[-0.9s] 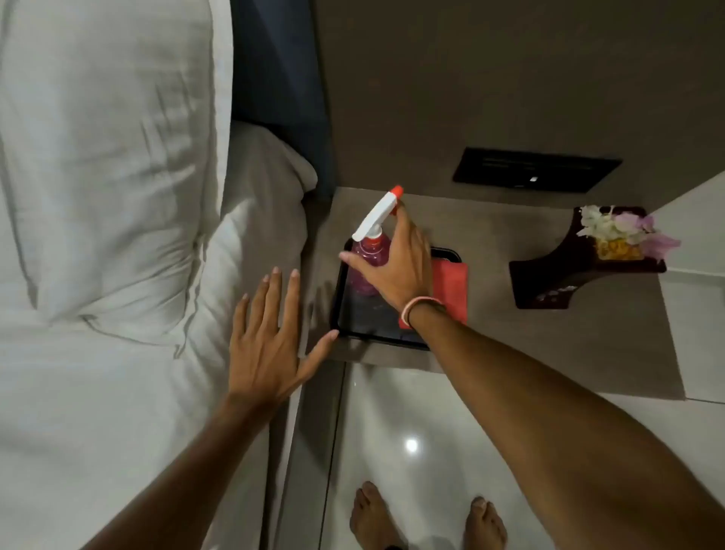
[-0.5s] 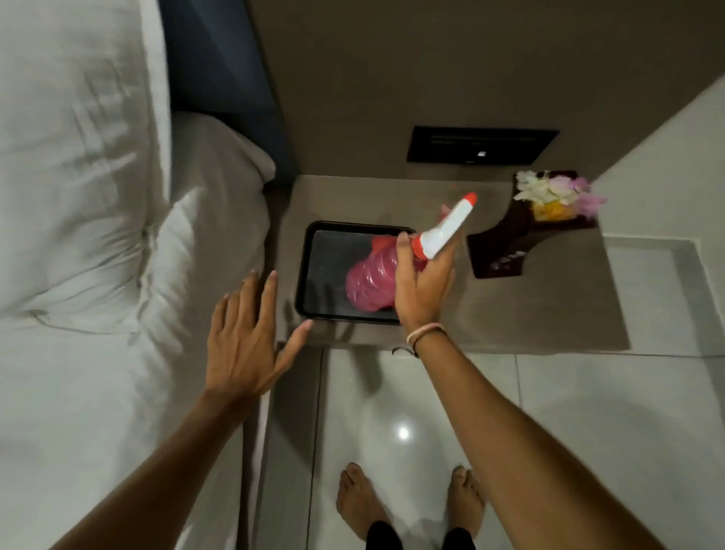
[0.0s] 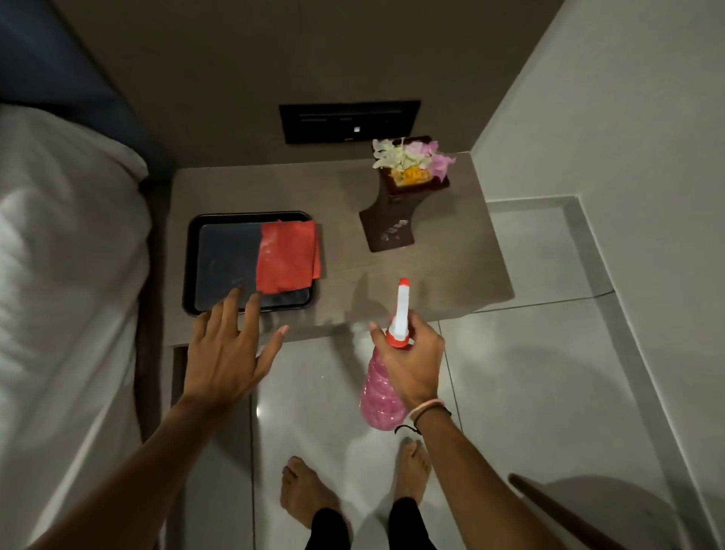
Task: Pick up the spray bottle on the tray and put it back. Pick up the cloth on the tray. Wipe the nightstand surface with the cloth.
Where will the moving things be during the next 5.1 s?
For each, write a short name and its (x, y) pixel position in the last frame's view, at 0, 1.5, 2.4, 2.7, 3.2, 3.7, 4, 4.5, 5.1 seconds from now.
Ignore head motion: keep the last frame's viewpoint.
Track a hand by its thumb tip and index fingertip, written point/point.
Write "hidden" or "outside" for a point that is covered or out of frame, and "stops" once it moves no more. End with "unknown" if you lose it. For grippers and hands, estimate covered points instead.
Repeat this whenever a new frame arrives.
pink spray bottle: (387, 372) (127, 234) (208, 176) stops
red cloth: (288, 256) (288, 256) (293, 249) (298, 246) (381, 270) (426, 293) (428, 273) (401, 197) (415, 246)
dark red vase with flowers: (398, 204) (398, 204) (398, 204) (398, 204) (398, 204) (421, 196) (396, 182) (401, 164) (394, 179)
left hand: (281, 331)/(250, 306) (196, 339)/(172, 310) (284, 263)/(256, 259) (295, 257)/(274, 252) (373, 272)/(361, 252) (432, 199)/(438, 154) (415, 150)/(427, 117) (410, 139)/(425, 110) (412, 139)/(426, 110)
right hand: (367, 323)/(383, 324) (158, 240)/(189, 184) (382, 272)/(393, 258) (371, 263)/(379, 257) (387, 264)/(370, 261) (428, 294)/(426, 286) (425, 276)/(430, 264) (378, 217)/(397, 180) (413, 260)/(416, 227)

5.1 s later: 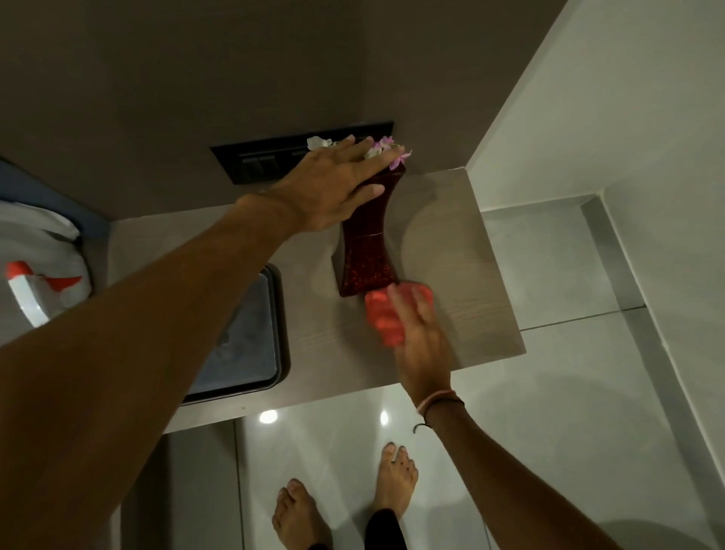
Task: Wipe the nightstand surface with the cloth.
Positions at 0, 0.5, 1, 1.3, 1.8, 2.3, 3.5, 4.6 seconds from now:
red cloth: (397, 311) (372, 262) (405, 288) (382, 237) (376, 295) (379, 252) (388, 269) (404, 433)
dark red vase with flowers: (366, 225) (368, 214) (365, 229) (360, 229) (367, 227) (367, 223) (388, 218) (385, 256)
left hand: (378, 189)/(395, 145) (377, 185)/(392, 142) (379, 192)/(395, 148) (380, 191)/(391, 147) (379, 187)/(391, 143) (381, 193)/(393, 148) (395, 196)/(409, 147) (393, 267)/(412, 216)
right hand: (396, 325)/(397, 283) (351, 285)/(377, 245) (407, 308)/(438, 270) (357, 270)/(398, 226) (351, 316)/(367, 273) (347, 287)/(390, 237) (356, 296)/(377, 248) (427, 413)/(401, 379)

